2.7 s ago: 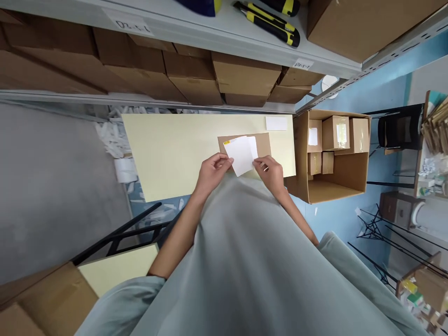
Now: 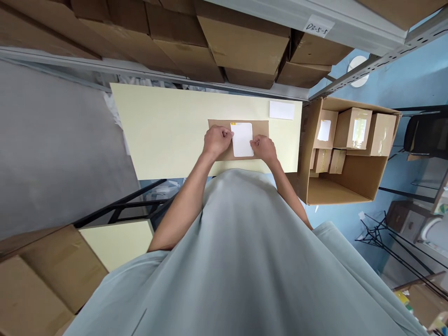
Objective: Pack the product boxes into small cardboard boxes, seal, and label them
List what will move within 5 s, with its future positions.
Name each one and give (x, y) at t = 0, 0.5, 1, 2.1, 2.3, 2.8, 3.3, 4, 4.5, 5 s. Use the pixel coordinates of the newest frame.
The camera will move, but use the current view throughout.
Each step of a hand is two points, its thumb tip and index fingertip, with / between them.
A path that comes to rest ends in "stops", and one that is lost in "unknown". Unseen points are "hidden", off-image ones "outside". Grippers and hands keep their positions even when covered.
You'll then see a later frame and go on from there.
white adhesive label: (242, 139) (242, 139) (243, 139) (243, 140) (243, 140) (243, 138) (245, 139) (244, 142) (245, 140) (286, 179)
small taped cardboard box with label: (239, 140) (239, 140) (239, 140) (239, 140) (239, 140) (239, 140) (239, 140) (239, 140) (241, 143) (277, 186)
right hand: (252, 141)/(252, 146) (252, 141)/(252, 145) (253, 141)/(253, 143) (245, 145)/(245, 128) (243, 146)/(245, 127) (245, 142)/(243, 127) (246, 147)/(246, 127) (276, 149)/(272, 144) (276, 152)/(275, 151) (312, 199)/(309, 195)

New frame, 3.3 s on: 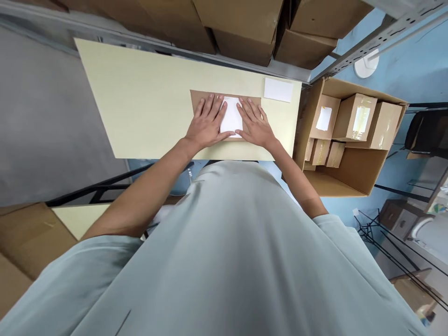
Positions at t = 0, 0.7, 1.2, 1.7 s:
white adhesive label: (232, 117) (230, 120) (232, 119) (276, 166)
small taped cardboard box with label: (227, 116) (227, 116) (229, 122) (267, 172)
left hand: (237, 133)/(229, 104) (213, 135)/(211, 115) (205, 137)/(208, 125) (246, 176)/(248, 157)
right hand: (234, 126)/(235, 105) (267, 130)/(263, 125) (268, 136)/(267, 135) (304, 188)/(301, 185)

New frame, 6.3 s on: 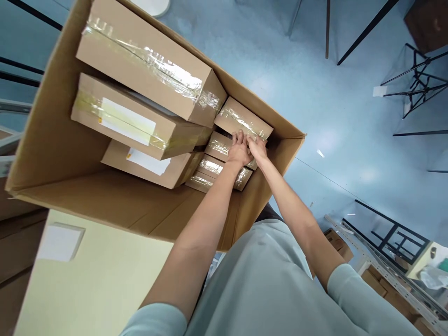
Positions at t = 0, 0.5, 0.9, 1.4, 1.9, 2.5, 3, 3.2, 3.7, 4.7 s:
white adhesive label: hidden hidden hidden (241, 134) (241, 134) (241, 134) (238, 140) (227, 150) hidden hidden
small taped cardboard box with label: (244, 121) (244, 122) (248, 126) (244, 162) (244, 162) (236, 127) (241, 126) (236, 143) (235, 184) (224, 192)
left hand: (251, 156)/(246, 133) (239, 149)/(233, 128) (239, 186)/(236, 173) outside/(213, 335) outside (260, 167)/(257, 163) (255, 143)/(255, 143) (244, 162)/(244, 161) (215, 196)/(222, 199) (200, 193)/(207, 198)

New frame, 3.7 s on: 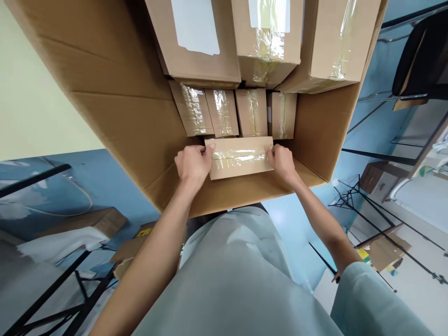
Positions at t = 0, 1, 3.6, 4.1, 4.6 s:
small taped cardboard box with label: (240, 157) (216, 150) (220, 148) stops
left hand: (212, 146)/(210, 155) (196, 126)/(189, 136) (224, 157)/(220, 149) (192, 190)/(198, 176) unknown
right hand: (268, 148)/(270, 155) (242, 141)/(246, 150) unknown

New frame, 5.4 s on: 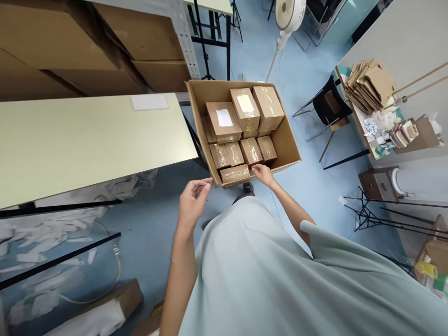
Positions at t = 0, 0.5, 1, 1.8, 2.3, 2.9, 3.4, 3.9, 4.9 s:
small taped cardboard box: (251, 150) (251, 150) (251, 150) (247, 149) (258, 157) (261, 162) (259, 166) (257, 168) (257, 162)
left hand: (209, 184)/(205, 185) (248, 168)/(245, 170) (248, 161)/(246, 162) (254, 160)/(251, 159) (245, 156)/(244, 161) (249, 162)/(249, 165) (249, 168)/(249, 171) (247, 167)/(245, 170) (247, 155)/(244, 159)
right hand: (253, 168)/(249, 168) (277, 155)/(274, 155) (257, 151)/(256, 150) (244, 139)/(240, 137) (271, 149)/(272, 144) (271, 154)/(273, 147) (270, 161)/(271, 152) (264, 156)/(269, 155) (267, 147)/(270, 151)

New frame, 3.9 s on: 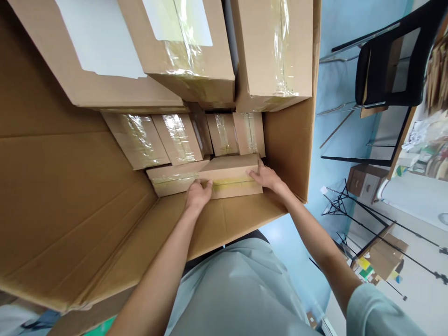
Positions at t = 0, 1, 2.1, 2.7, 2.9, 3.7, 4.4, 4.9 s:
small taped cardboard box: (232, 176) (233, 167) (228, 150) (219, 135) (218, 136) (218, 136) (218, 136) hidden
left hand: (211, 181)/(207, 181) (211, 165)/(206, 167) (230, 180)/(223, 178) (224, 169)/(223, 165) (219, 177)/(217, 175) (209, 214)/(207, 205) outside unknown
right hand: (246, 171)/(257, 162) (256, 151)/(262, 154) (228, 129)/(220, 118) (215, 131)/(206, 115) (228, 149)/(220, 136) (210, 164)/(208, 156) outside unknown

